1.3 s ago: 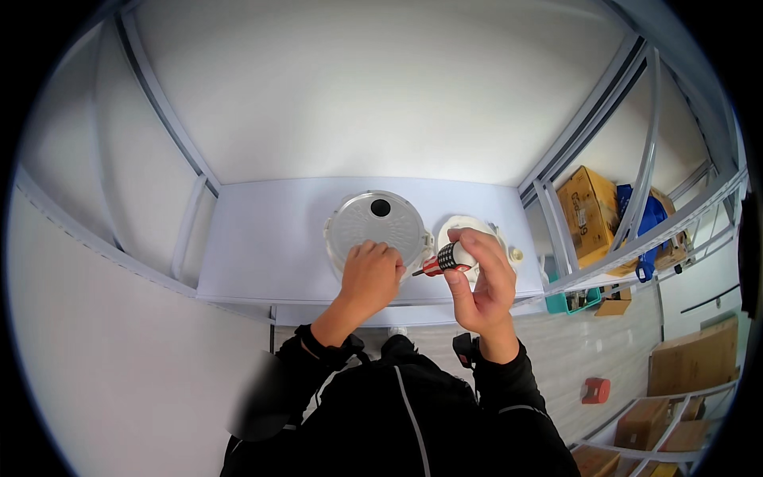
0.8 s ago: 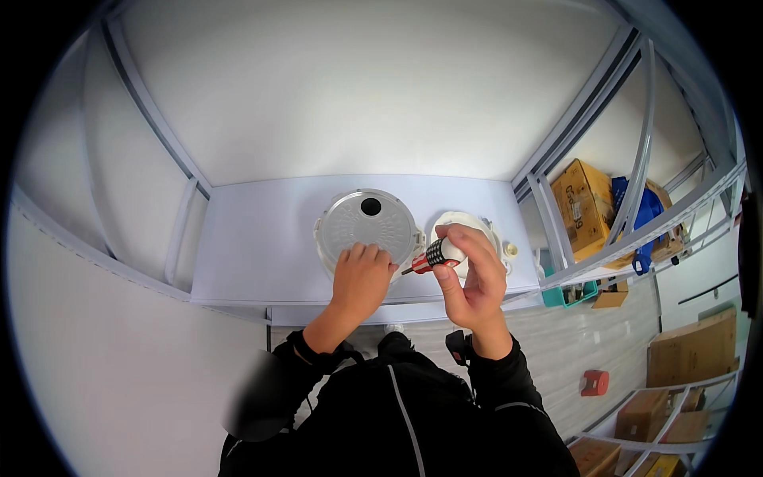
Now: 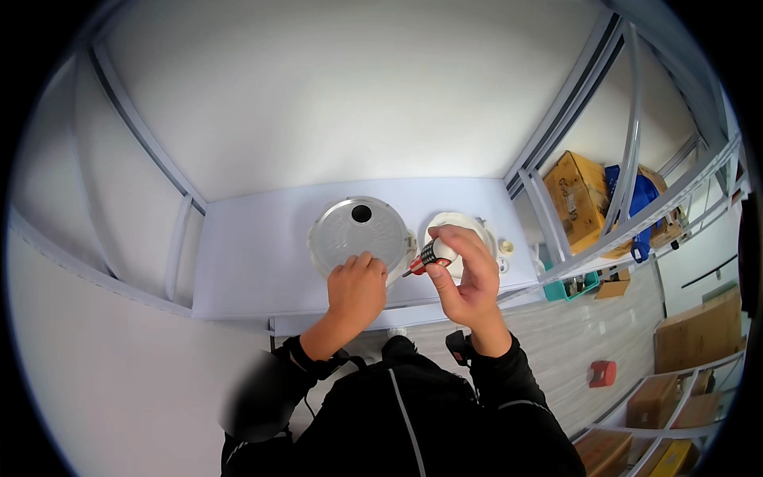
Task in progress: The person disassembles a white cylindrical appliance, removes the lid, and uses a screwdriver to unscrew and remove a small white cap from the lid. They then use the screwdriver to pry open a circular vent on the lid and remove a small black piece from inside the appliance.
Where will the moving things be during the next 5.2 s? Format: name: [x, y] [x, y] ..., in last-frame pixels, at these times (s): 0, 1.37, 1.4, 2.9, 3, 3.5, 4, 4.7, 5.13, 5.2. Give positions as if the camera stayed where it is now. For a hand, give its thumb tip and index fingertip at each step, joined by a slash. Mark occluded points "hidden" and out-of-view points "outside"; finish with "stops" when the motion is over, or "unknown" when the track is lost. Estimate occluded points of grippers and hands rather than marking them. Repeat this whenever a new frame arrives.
stars-and-stripes screwdriver: [429, 256] [426, 253] [429, 251] [407, 266] [405, 267] [403, 267] [400, 268] [388, 254] stops
right hand: [427, 267]/[437, 233] [424, 262]/[435, 229] [426, 261]/[438, 227] [398, 278]/[416, 234] [395, 279]/[413, 234] [390, 280]/[408, 235] [388, 279]/[405, 235] [384, 267]/[380, 227] [389, 265]/[383, 230] [391, 264]/[384, 231]

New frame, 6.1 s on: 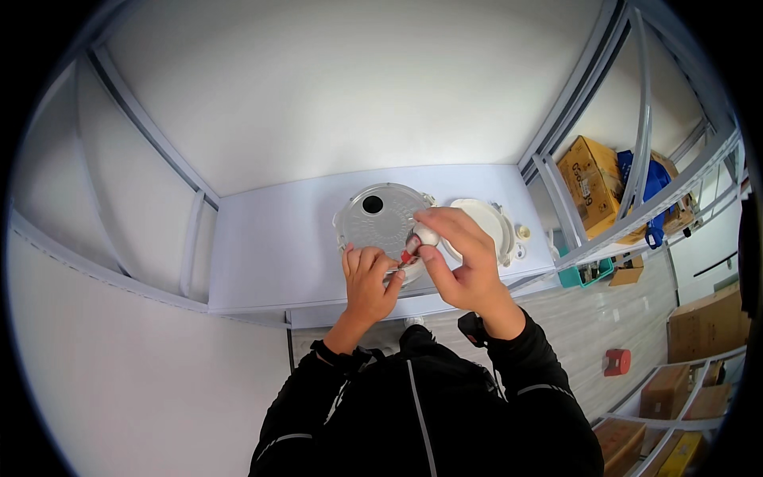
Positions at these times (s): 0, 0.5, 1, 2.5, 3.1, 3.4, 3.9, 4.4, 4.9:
stars-and-stripes screwdriver: [415, 243] [414, 245] [416, 236] [417, 239] [409, 237] [416, 230] [435, 223] [471, 227] [477, 228]
left hand: [401, 273]/[395, 266] [401, 273]/[395, 266] [401, 273]/[395, 266] [400, 272]/[396, 264] [399, 273]/[390, 268] [398, 272]/[391, 267] [394, 264]/[389, 260] [391, 262]/[392, 256] [374, 271]/[366, 241]
right hand: [419, 255]/[416, 220] [418, 253]/[416, 217] [419, 245]/[415, 206] [420, 250]/[415, 207] [408, 253]/[405, 210] [415, 245]/[416, 201] [423, 229]/[448, 189] [462, 219]/[492, 188] [478, 228]/[503, 192]

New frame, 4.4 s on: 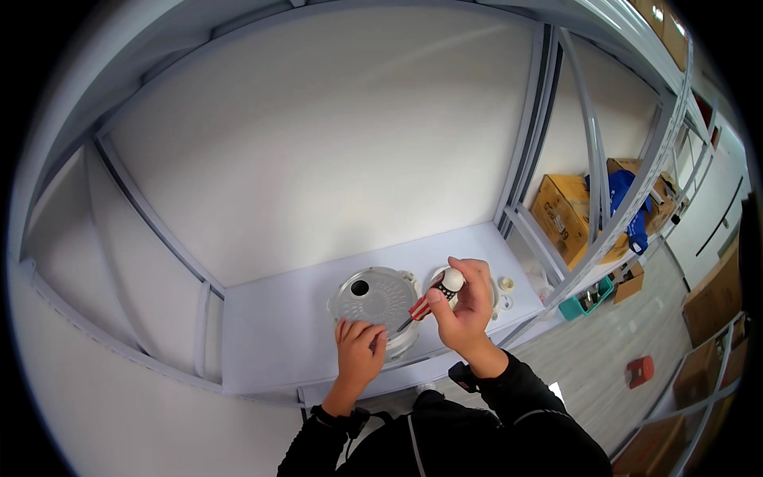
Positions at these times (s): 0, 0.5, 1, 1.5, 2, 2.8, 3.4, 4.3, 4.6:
stars-and-stripes screwdriver: [436, 296] [441, 295] [445, 299] [456, 294] [438, 302] [423, 314] [418, 317] [401, 316] [406, 312]
left hand: [383, 336]/[383, 330] [369, 345]/[358, 320] [397, 344]/[376, 342] [395, 346]/[388, 336] [394, 346]/[388, 340] [404, 343]/[401, 335] stops
right hand: [429, 291]/[448, 260] [443, 295]/[459, 261] [442, 298]/[461, 265] [452, 292]/[470, 261] [431, 306]/[446, 269] [413, 323]/[427, 288] [407, 327]/[421, 291] [396, 328]/[392, 297] [404, 322]/[400, 294]

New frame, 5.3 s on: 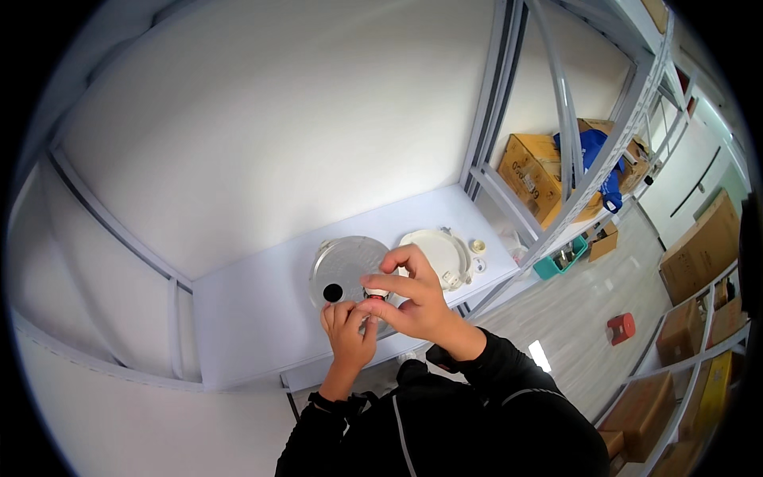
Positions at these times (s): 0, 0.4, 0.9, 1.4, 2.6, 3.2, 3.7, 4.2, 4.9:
stars-and-stripes screwdriver: [376, 295] [375, 289] [374, 290] [373, 282] [374, 272] [372, 281] [375, 275] [387, 268] [403, 265]
left hand: [374, 317]/[368, 310] [374, 317]/[367, 311] [375, 317]/[369, 311] [376, 316]/[370, 310] [379, 314]/[372, 311] [379, 314]/[371, 310] [379, 314]/[373, 311] [378, 309]/[372, 305] [353, 321]/[343, 308]
right hand: [368, 299]/[364, 278] [372, 295]/[361, 266] [369, 300]/[360, 271] [370, 291]/[366, 256] [376, 279]/[370, 241] [372, 284]/[365, 247] [376, 285]/[373, 248] [387, 277]/[393, 239] [409, 268]/[417, 229]

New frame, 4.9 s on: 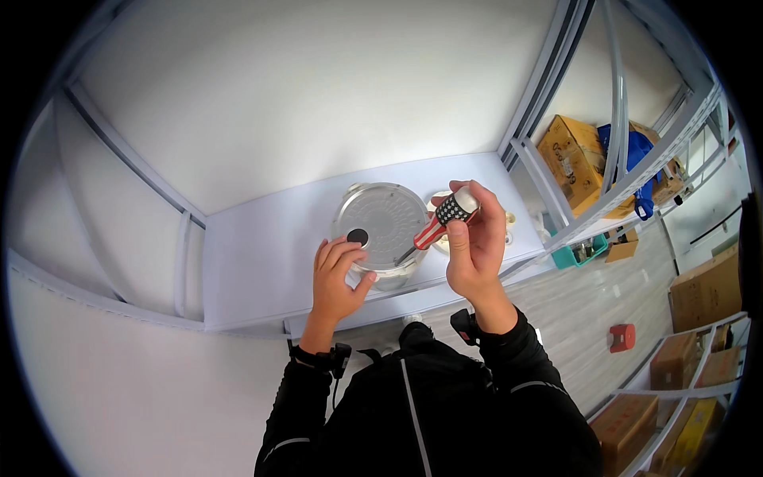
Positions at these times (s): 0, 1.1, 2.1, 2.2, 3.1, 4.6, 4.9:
stars-and-stripes screwdriver: [444, 218] [411, 235] [392, 245] [398, 243] [387, 243] [392, 236] [383, 235]
left hand: [373, 273]/[364, 257] [395, 272]/[386, 261] [393, 272]/[386, 261] [393, 272]/[387, 261] [388, 272]/[382, 261] stops
right hand: [450, 222]/[464, 182] [404, 247]/[419, 203] [396, 252]/[389, 212] [400, 250]/[391, 212] [390, 249]/[383, 220] [389, 245]/[379, 201] [379, 252]/[370, 207]

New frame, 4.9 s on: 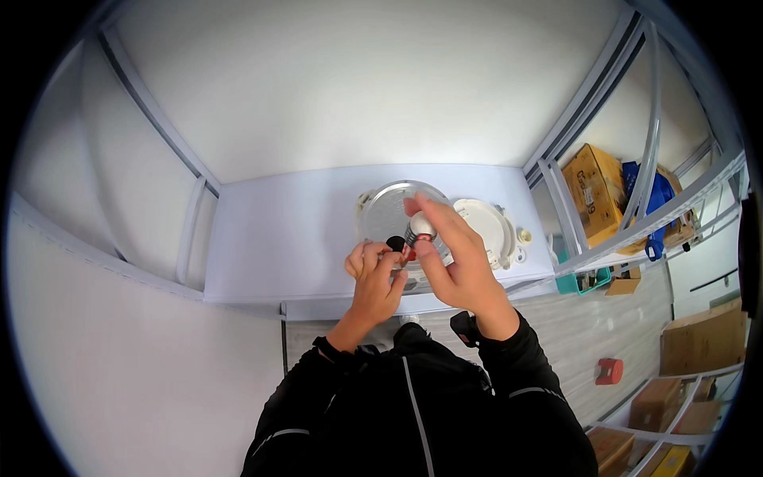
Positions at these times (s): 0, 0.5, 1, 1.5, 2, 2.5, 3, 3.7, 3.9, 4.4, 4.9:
stars-and-stripes screwdriver: [416, 235] [415, 237] [419, 232] [420, 236] [420, 238] [419, 233] [450, 221] [494, 232] [503, 237] [489, 242] [480, 239]
white cylindrical appliance with metal top: [404, 227] [406, 226] [407, 227] [405, 227] [406, 227] [405, 227] [407, 228] [408, 230] [408, 230] [410, 232] [418, 235]
left hand: [403, 273]/[401, 261] [406, 272]/[404, 259] [407, 273]/[403, 260] [405, 270]/[403, 260] [406, 271]/[403, 264] [404, 270]/[400, 263] [412, 266]/[408, 261] [405, 267]/[404, 245] [391, 269]/[386, 234] [409, 275]/[390, 263] [433, 282]/[417, 267]
right hand: [408, 251]/[408, 205] [411, 246]/[411, 199] [417, 242]/[418, 202] [412, 241]/[415, 193] [418, 246]/[415, 202] [418, 244]/[419, 201] [447, 224]/[465, 187] [490, 239]/[525, 207] [498, 245]/[552, 215] [481, 256]/[522, 218] [468, 255]/[508, 212]

